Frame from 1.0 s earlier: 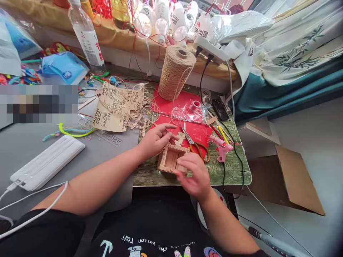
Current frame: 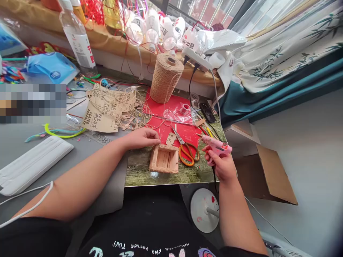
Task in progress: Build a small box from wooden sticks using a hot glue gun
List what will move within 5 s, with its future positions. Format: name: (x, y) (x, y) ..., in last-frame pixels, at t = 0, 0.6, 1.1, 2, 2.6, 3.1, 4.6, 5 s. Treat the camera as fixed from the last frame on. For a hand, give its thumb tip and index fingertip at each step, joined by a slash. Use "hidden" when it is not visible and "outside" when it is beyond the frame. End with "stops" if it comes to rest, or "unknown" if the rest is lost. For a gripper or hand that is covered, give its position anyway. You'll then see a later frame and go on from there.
pink hot glue gun: (217, 146) (177, 163) (176, 163) (176, 161) (177, 161) (177, 162) (178, 154) (179, 152)
right hand: (207, 150)/(203, 147) (176, 172)/(170, 167) (173, 169)/(177, 170) (173, 163)/(177, 165) (174, 163)/(178, 165) (174, 163)/(179, 166) (175, 158)/(174, 161) (176, 155)/(177, 157)

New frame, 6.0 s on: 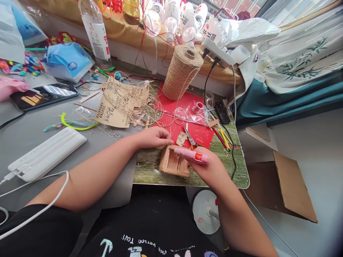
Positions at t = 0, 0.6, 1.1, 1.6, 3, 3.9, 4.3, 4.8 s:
pink hot glue gun: (192, 156) (229, 147) (225, 148) (221, 149) stops
strand of jute twine: (171, 138) (166, 132) (178, 144) (184, 156) (171, 150) stops
left hand: (173, 143)/(163, 144) (169, 127)/(176, 130) (177, 142)/(188, 142) (181, 146)/(193, 147) (180, 138)/(179, 129) (177, 136)/(177, 128) (175, 135)/(176, 128) (175, 135)/(175, 130)
right hand: (186, 157)/(195, 162) (219, 149)/(220, 141) unknown

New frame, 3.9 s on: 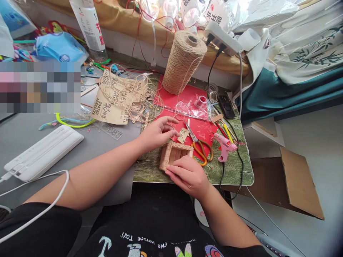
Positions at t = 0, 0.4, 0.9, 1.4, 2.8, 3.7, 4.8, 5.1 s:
strand of jute twine: (170, 148) (170, 147) (170, 146) (170, 146) (170, 144) (170, 145) (172, 141) (173, 141)
left hand: (178, 133)/(178, 124) (175, 132)/(176, 125) (175, 132)/(175, 127) (175, 132)/(175, 127) (175, 133)/(176, 127) (173, 147)/(179, 138) (176, 144)/(178, 137) (176, 143)/(177, 139)
right hand: (170, 173)/(165, 169) (170, 173)/(165, 169) (170, 172)/(167, 169) (170, 171)/(167, 168) (169, 170)/(167, 152) (169, 170)/(167, 151) (187, 163)/(185, 164) (174, 158)/(173, 159)

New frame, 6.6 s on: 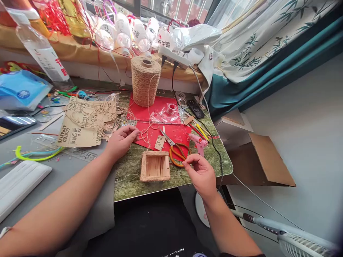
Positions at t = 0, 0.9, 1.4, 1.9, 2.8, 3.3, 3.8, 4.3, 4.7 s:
strand of jute twine: (146, 139) (144, 142) (145, 142) (145, 141) (145, 145) (144, 145) (147, 151) stops
left hand: (140, 132)/(139, 134) (141, 133)/(140, 136) (141, 134)/(140, 137) (141, 135)/(141, 138) (143, 138)/(143, 141) (142, 138)/(142, 140) (149, 153)/(150, 153) (149, 150)/(147, 150) (149, 150)/(147, 151)
right hand: (185, 163)/(187, 163) (178, 170)/(179, 170) (161, 156)/(161, 155) (175, 149)/(175, 157) (172, 153)/(175, 152) (175, 153)/(175, 156) (170, 169)/(174, 171) (149, 167)/(149, 170) (161, 162)/(165, 166)

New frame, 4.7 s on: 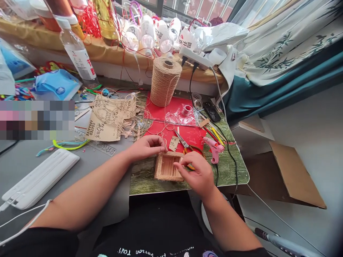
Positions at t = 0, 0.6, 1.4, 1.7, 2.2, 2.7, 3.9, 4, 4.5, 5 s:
orange-handled scissors: (187, 146) (187, 147) (195, 149) (196, 163) (191, 165) (194, 165) (187, 161) (187, 160) (183, 158) (182, 158)
left hand: (167, 149)/(164, 150) (165, 147)/(164, 141) (163, 143)/(163, 141) (162, 142)/(162, 141) (162, 143)/(162, 141) stops
right hand: (178, 163)/(182, 167) (194, 160)/(193, 150) (199, 161)/(199, 152) (200, 173)/(199, 163) (199, 174)/(199, 168) (201, 173)/(200, 166) (190, 170)/(196, 164) (189, 168)/(195, 163) (187, 164)/(193, 161) (189, 162)/(193, 159)

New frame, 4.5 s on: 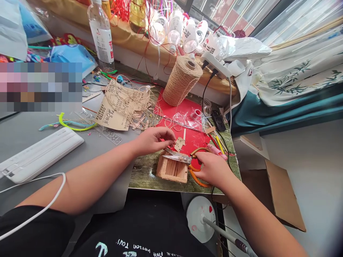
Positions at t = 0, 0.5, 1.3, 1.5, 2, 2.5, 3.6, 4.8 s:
orange-handled scissors: (189, 160) (188, 160) (189, 161) (189, 160) (189, 160) (189, 159) (200, 158) (204, 159)
strand of jute twine: (169, 146) (169, 147) (170, 147) (170, 146) (170, 146) (170, 146) (165, 145) (172, 138)
left hand: (174, 144)/(174, 141) (174, 144)/(174, 142) (174, 144)/(174, 143) (174, 144)/(174, 142) (173, 145)/(174, 142) (174, 145)/(174, 143) (174, 155)/(174, 151) (171, 155)/(173, 151)
right hand: (191, 167)/(197, 165) (193, 166)/(197, 163) (194, 165)/(197, 161) (194, 164)/(197, 161) (194, 165)/(196, 160) (194, 163)/(198, 160) (198, 163)/(201, 166) (172, 164)/(167, 161)

